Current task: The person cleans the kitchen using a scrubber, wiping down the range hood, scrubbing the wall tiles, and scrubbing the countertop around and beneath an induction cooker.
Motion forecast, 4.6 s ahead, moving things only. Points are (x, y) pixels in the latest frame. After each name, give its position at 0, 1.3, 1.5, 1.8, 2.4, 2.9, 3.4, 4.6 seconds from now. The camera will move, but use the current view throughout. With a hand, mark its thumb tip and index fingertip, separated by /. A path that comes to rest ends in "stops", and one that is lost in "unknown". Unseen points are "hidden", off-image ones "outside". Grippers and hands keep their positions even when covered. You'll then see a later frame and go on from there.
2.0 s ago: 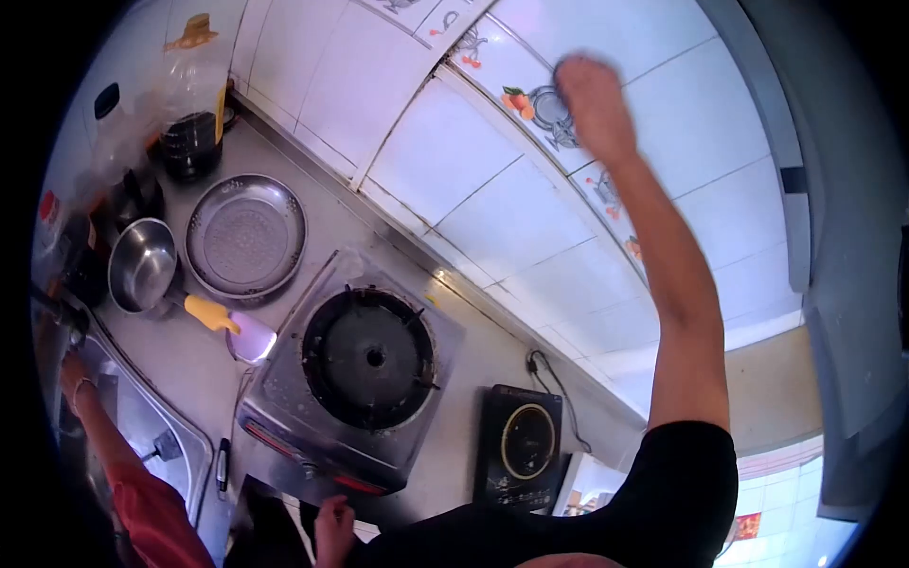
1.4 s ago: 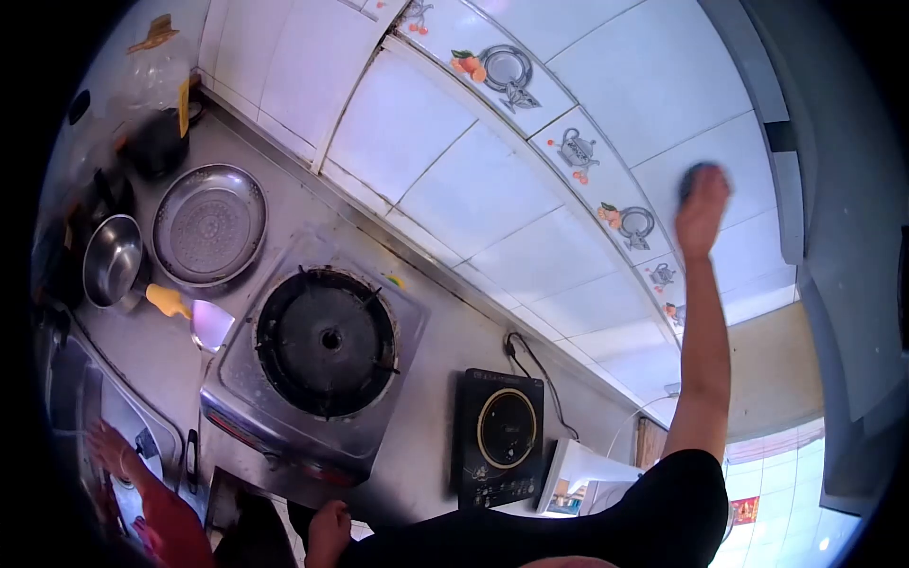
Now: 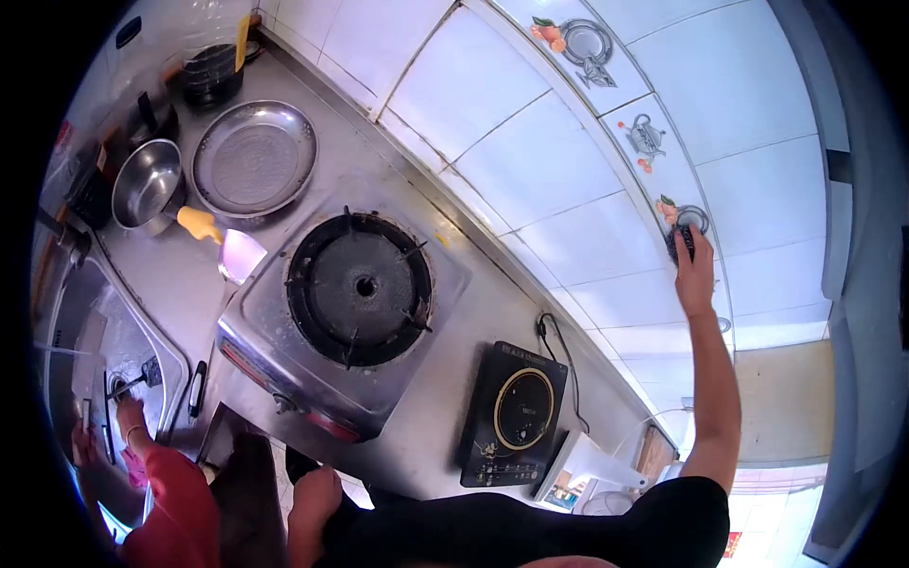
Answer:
steel wool scrubber: (683, 241) (572, 151) (579, 158) (432, 69) (444, 86) (438, 95) (399, 108) (468, 171)
left hand: (334, 478)/(329, 481) (334, 469)/(331, 466) (331, 467)/(329, 465) (327, 469)/(325, 466) (304, 436)/(298, 428) (303, 430)/(289, 416) (307, 427)/(275, 402) (326, 441)/(284, 409)
right hand: (675, 251)/(672, 230) (572, 176)/(575, 148) (570, 168)/(571, 140) (443, 100)/(435, 77) (441, 92)/(438, 70) (429, 123)/(422, 104) (399, 129)/(394, 114) (467, 178)/(453, 159)

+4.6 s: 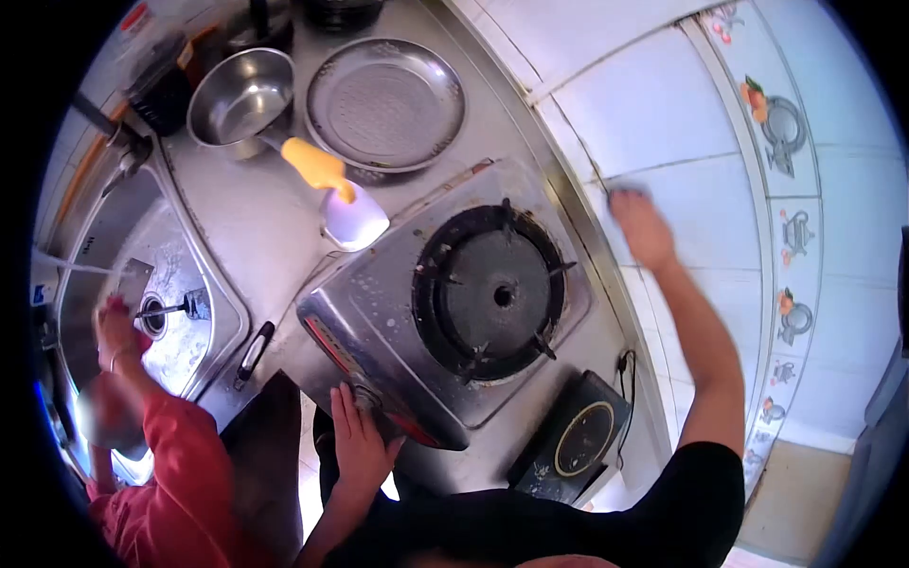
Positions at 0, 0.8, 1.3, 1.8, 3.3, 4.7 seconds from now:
steel wool scrubber: (625, 197) (639, 106) (700, 128) (687, 172) (561, 114) (740, 284)
right hand: (622, 204)/(613, 179) (634, 134)/(629, 107) (689, 168)/(686, 138) (677, 223)/(673, 195) (562, 150)/(558, 132) (727, 315)/(732, 296)

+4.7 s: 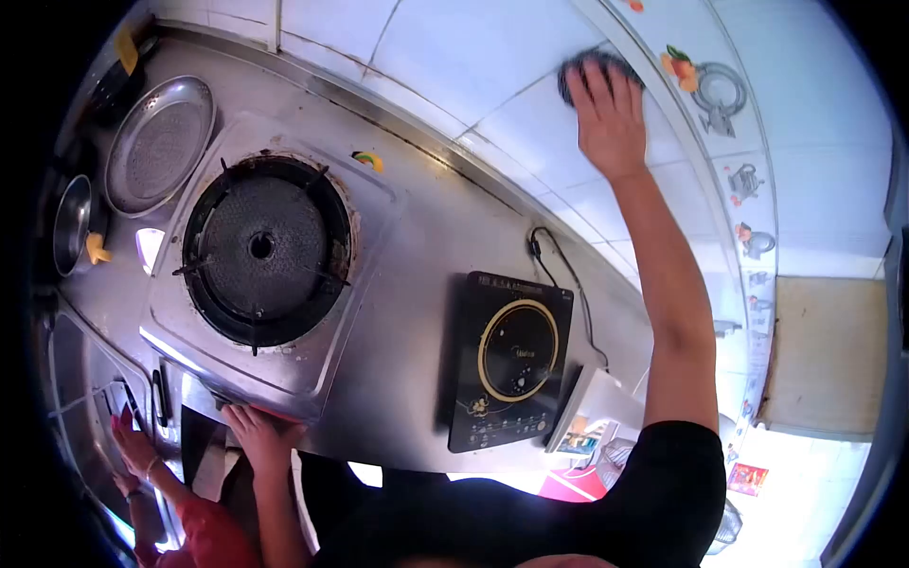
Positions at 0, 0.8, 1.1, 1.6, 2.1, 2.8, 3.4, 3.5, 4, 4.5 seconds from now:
steel wool scrubber: (596, 77) (559, 193) (520, 174) (537, 178) (663, 214) (647, 190) (692, 263) (667, 286) (659, 293) (649, 224)
left hand: (302, 430)/(240, 401) (300, 429)/(239, 399) (299, 428)/(242, 398) (296, 431)/(243, 399) (296, 430)/(239, 392) (287, 434)/(239, 388) (291, 428)/(244, 376) (286, 430)/(241, 377) (291, 430)/(249, 380) (304, 431)/(255, 377)
right hand: (603, 126)/(591, 97) (554, 205)/(539, 187) (524, 195)/(510, 174) (546, 203)/(532, 183) (643, 215)/(663, 203) (642, 204)/(660, 198) (683, 261)/(693, 261) (666, 271)/(670, 272) (669, 292)/(666, 285) (638, 218)/(653, 220)

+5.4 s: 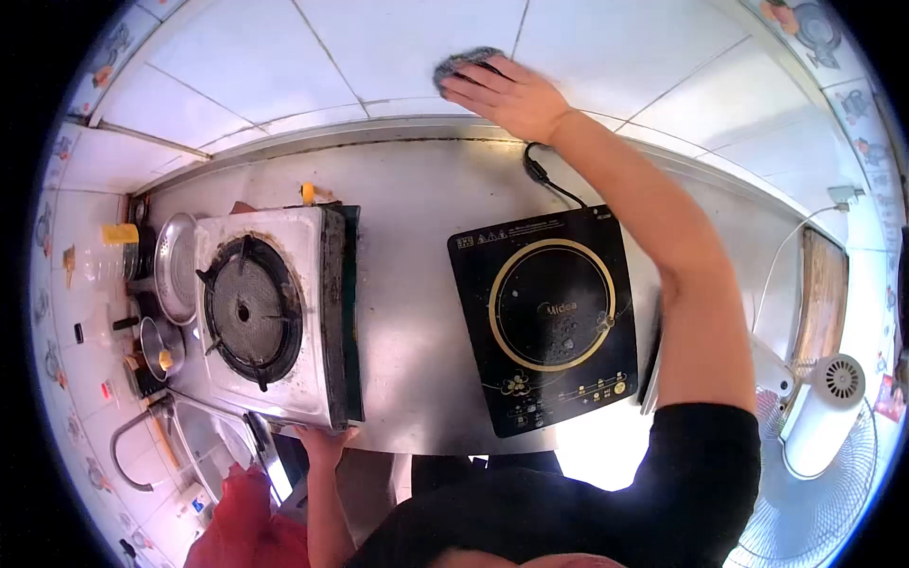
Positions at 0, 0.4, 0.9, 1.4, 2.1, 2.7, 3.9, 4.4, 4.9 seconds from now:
steel wool scrubber: (466, 71) (462, 102) (328, 37) (249, 94) (290, 156) (368, 134) (243, 167) (248, 157) (503, 176)
left hand: (358, 434)/(311, 401) (354, 434)/(308, 409) (351, 429)/(305, 416) (353, 429)/(305, 419) (349, 431)/(306, 415) (345, 428)/(298, 407) (332, 429)/(300, 419) (341, 429)/(294, 412) (341, 426)/(299, 417)
right hand: (515, 110)/(478, 94) (487, 122)/(456, 112) (376, 56)/(327, 62) (282, 109)/(258, 110) (295, 161)/(287, 155) (370, 150)/(361, 128) (257, 173)/(247, 173) (266, 165)/(254, 162) (506, 185)/(498, 168)

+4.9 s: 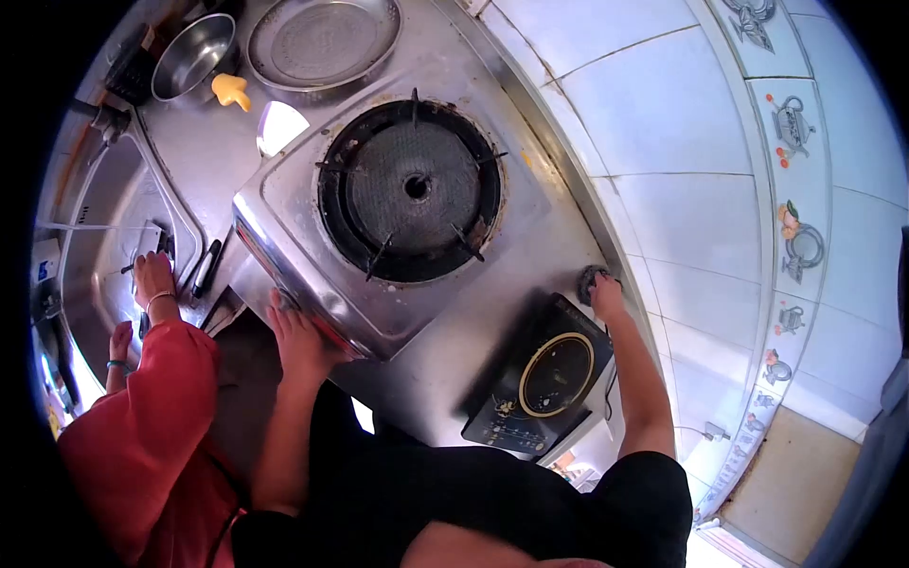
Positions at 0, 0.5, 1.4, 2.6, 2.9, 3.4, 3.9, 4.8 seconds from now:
steel wool scrubber: (594, 283) (536, 157) (467, 323) (431, 399) (481, 331) (472, 475) (464, 450) (483, 421)
black induction cooker: (545, 381) (545, 381) (545, 381) (545, 381) (545, 381) (545, 381) (551, 384) (601, 403)
left hand: (350, 352)/(302, 307) (333, 339)/(305, 313) (346, 350)/(296, 299) (328, 346)/(301, 305) (335, 367)/(322, 335) (464, 426)/(459, 403) (500, 428)/(496, 412) (610, 425)/(599, 423)
right hand: (591, 289)/(594, 275) (540, 173)/(534, 149) (489, 320)/(481, 297) (426, 389)/(439, 374) (458, 344)/(474, 327) (477, 482)/(476, 463) (458, 464)/(469, 449) (484, 432)/(494, 420)

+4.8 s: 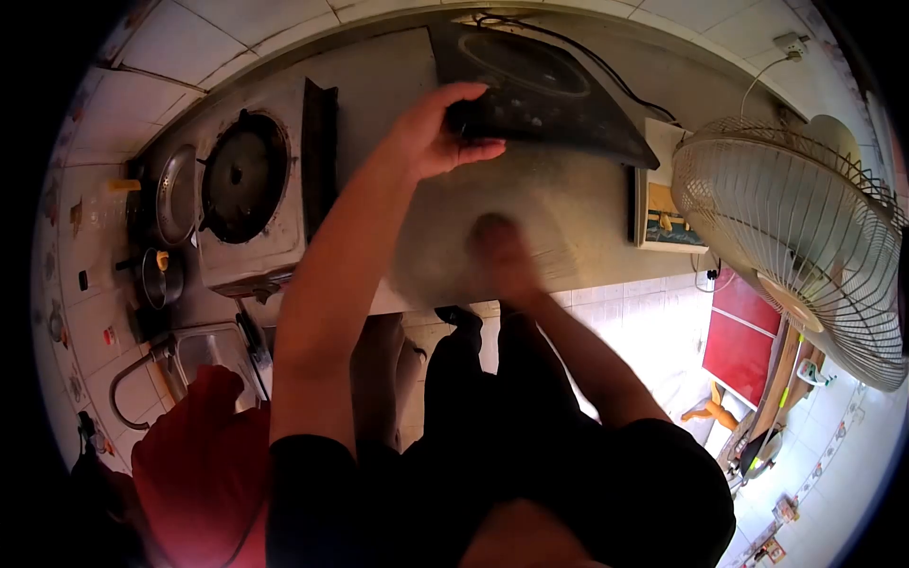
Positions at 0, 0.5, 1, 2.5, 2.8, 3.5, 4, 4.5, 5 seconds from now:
steel wool scrubber: (493, 233) (580, 149) (530, 135) (557, 113) (421, 136) hidden hidden hidden (455, 214)
black induction cooker: (537, 94) (544, 75) (532, 68) (561, 42) (553, 41) outside (530, 34) (502, 58) (487, 83)
left hand: (480, 91)/(491, 104) (483, 50)/(493, 59) (461, 36)/(475, 47) outside outside outside outside (409, 42)/(425, 47) (425, 110)/(441, 107)
right hand: (510, 242)/(502, 222) (544, 159)/(543, 146) (526, 163)/(527, 150) (514, 125)/(514, 107) (431, 139)/(433, 110) (478, 38)/(477, 34) (411, 72)/(409, 67) (381, 156)/(377, 149) (468, 226)/(456, 210)

